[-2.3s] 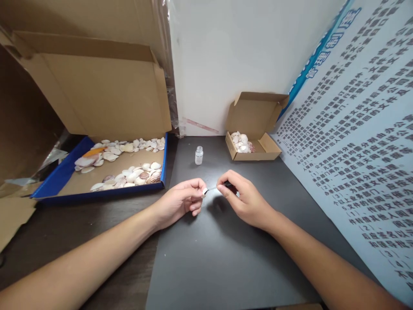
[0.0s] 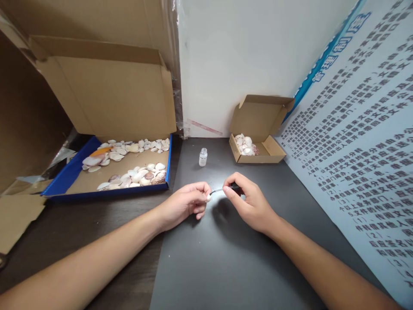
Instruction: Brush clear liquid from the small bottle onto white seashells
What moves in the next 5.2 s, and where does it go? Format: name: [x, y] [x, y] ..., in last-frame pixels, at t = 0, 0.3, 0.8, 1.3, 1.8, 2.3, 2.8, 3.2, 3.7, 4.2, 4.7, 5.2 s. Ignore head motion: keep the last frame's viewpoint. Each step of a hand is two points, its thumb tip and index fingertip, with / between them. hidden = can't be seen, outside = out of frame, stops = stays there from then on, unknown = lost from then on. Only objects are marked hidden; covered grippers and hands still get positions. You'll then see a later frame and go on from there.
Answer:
small white seashell: [208, 197] [209, 196] [207, 190] [206, 189] [205, 187] [206, 186] [206, 188] [207, 189] [206, 191] [208, 187] stops
black bottle cap with brush: [234, 188] [233, 189] [233, 187] [231, 185] [225, 181] [225, 178] [228, 184] [231, 185] [233, 183] [236, 184] [234, 183] [234, 187]
left hand: [210, 198]/[206, 198] [211, 197]/[207, 198] [210, 190]/[205, 193] [209, 187]/[204, 192] [207, 187]/[203, 189] [206, 185]/[203, 186] [206, 188]/[204, 188] stops
right hand: [224, 189]/[225, 193] [225, 189]/[226, 194] [224, 186]/[226, 192] [223, 185]/[224, 190] [216, 181]/[219, 187] [219, 178]/[221, 184] [220, 182]/[221, 187] [221, 184]/[223, 190] [224, 182]/[226, 188] stops

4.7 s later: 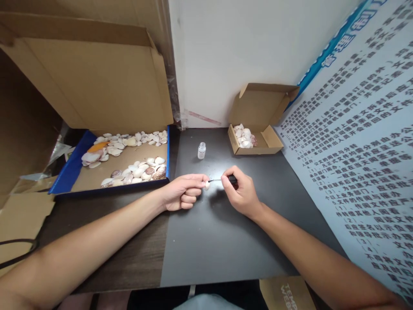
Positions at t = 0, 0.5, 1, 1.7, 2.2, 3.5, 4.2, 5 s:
black bottle cap with brush: [231, 180] [231, 184] [233, 181] [227, 180] [225, 182] [223, 183] [224, 189] [223, 191]
right hand: [222, 179]/[225, 185] [223, 180]/[225, 186] [223, 178]/[226, 185] [218, 179]/[218, 184] [216, 181]/[215, 185] [215, 184]/[217, 189] [214, 187]/[220, 194] [215, 190]/[222, 199]

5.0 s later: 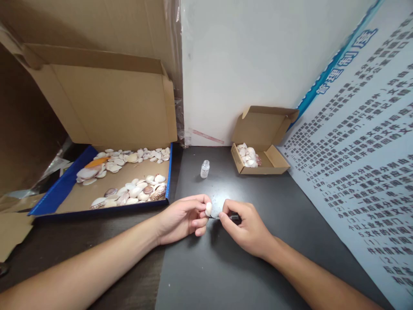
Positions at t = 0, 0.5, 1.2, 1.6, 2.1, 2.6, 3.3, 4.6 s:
black bottle cap with brush: [230, 216] [234, 213] [236, 210] [237, 210] [233, 213] [235, 211] [236, 209] [234, 212]
left hand: [209, 208]/[208, 209] [208, 209]/[208, 209] [209, 212]/[207, 210] [210, 214]/[207, 213] [209, 216]/[208, 213] [209, 216]/[208, 213] [210, 217]/[208, 214] [213, 213]/[210, 213]
right hand: [221, 215]/[230, 226] [223, 208]/[230, 220] [223, 206]/[229, 217] [224, 207]/[229, 217] [222, 210]/[225, 217] [222, 211]/[226, 217] [225, 210]/[229, 217] [223, 214]/[224, 217]

